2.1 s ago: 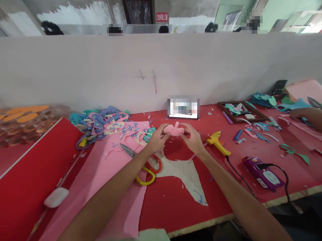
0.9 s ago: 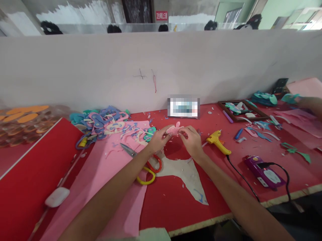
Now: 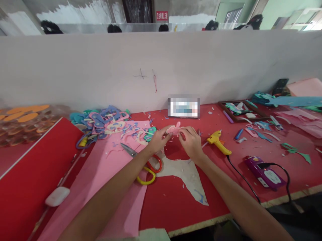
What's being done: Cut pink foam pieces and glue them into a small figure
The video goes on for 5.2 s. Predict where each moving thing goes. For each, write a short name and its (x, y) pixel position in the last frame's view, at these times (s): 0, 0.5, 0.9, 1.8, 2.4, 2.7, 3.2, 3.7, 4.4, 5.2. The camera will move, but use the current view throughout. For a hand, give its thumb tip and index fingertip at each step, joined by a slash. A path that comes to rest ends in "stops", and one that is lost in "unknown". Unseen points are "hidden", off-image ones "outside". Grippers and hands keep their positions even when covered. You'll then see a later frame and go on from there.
left hand: (173, 133)/(174, 126) (172, 131)/(173, 126) (169, 130)/(170, 126) (165, 125)/(168, 123) (172, 133)/(171, 125) (170, 130)/(169, 124) (162, 127)/(163, 124) (165, 126)/(166, 125) (174, 135)/(173, 132) (173, 133)/(171, 126)
right hand: (181, 133)/(179, 134) (182, 133)/(181, 133) (181, 129)/(182, 126) (181, 130)/(181, 131) (179, 131)/(179, 132) (179, 131)/(179, 132) (181, 131)/(179, 129) (186, 134)/(180, 128) (188, 136)/(180, 127) (187, 137)/(179, 129)

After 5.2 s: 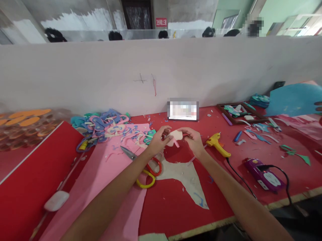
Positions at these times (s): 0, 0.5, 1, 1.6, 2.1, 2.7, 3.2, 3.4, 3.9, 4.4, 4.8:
small pink foam figure: (175, 136) (174, 136) (174, 134) (173, 138) (173, 135) (173, 135) (174, 134) (174, 134) (176, 132) (180, 127) (181, 123)
left hand: (172, 136)/(171, 129) (170, 133)/(171, 130) (169, 131)/(169, 129) (166, 130)/(168, 128) (165, 130)/(167, 128) (164, 129)/(166, 128) (166, 130)/(167, 128) (166, 130)/(167, 128) (162, 129)/(163, 122) (163, 129)/(165, 125) (169, 132)/(171, 130)
right hand: (187, 140)/(179, 131) (187, 139)/(179, 131) (185, 136)/(179, 132) (181, 134)/(179, 131) (181, 134)/(178, 134) (182, 132)/(180, 133) (182, 132)/(182, 132) (182, 132)/(182, 132) (185, 131)/(183, 130) (189, 132)/(184, 128) (190, 130)/(185, 125)

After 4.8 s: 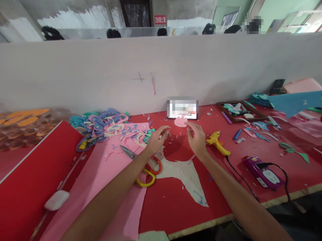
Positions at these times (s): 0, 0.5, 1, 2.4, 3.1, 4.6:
small pink foam figure: (181, 122) (180, 122) (177, 129) (176, 129) (175, 130) (180, 127)
left hand: (168, 131)/(170, 129) (166, 130)/(168, 127) (163, 128)/(166, 125) (174, 138)/(170, 135) (170, 135)/(169, 136) (159, 126)/(159, 127)
right hand: (189, 129)/(184, 124) (188, 129)/(184, 124) (184, 130)/(182, 129) (183, 129)/(183, 128) (182, 130)/(181, 128) (188, 127)/(187, 126)

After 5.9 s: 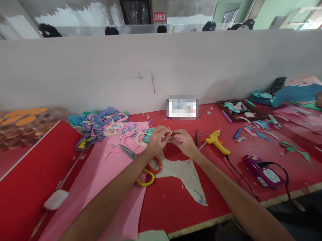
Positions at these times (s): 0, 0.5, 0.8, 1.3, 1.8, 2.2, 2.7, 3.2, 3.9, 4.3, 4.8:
left hand: (170, 133)/(170, 135) (163, 127)/(163, 128) (159, 125)/(160, 127) (161, 126)/(161, 126) (162, 126)/(161, 127) (163, 128)/(162, 128) (164, 129)/(163, 126) (163, 129)/(163, 125) (162, 128)/(163, 125) stops
right hand: (169, 139)/(169, 140) (175, 134)/(176, 136) (184, 128)/(183, 130) (184, 129)/(183, 130) (182, 132)/(182, 131) (181, 134)/(181, 134) stops

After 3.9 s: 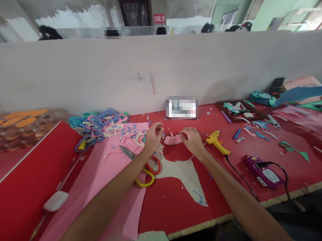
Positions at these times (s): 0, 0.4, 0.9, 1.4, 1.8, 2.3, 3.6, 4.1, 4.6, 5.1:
left hand: (162, 129)/(163, 126) (161, 128)/(162, 126) (160, 128)/(164, 127) (163, 128)/(163, 126) (164, 129)/(163, 126) (163, 129)/(163, 126) (167, 130)/(163, 135) (168, 131)/(166, 134) (170, 133)/(161, 140) (173, 134)/(169, 139)
right hand: (181, 134)/(181, 134) (182, 134)/(181, 135) (182, 134)/(181, 134) (182, 134)/(181, 134) (182, 134)/(181, 134) (182, 134)/(181, 135) (182, 134)/(181, 133) (182, 133)/(180, 133) (179, 134)/(177, 134) (173, 138)/(172, 138)

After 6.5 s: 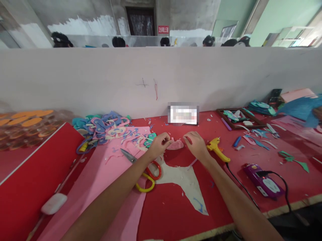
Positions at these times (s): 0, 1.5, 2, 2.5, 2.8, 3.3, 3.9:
small pink foam figure: (176, 145) (174, 145) (174, 145) (171, 145) (168, 140) (160, 150) (132, 148)
left hand: (173, 140)/(167, 143) (105, 171)/(104, 163) (102, 172)/(104, 166) (104, 173)/(108, 167) (106, 174)/(110, 168) (153, 153)/(148, 159) (124, 142)/(123, 148)
right hand: (185, 137)/(184, 139) (179, 145)/(178, 138) (179, 147)/(179, 141) (182, 142)/(178, 143) (175, 145)/(173, 144) (168, 152)/(166, 149) (174, 143)/(172, 144)

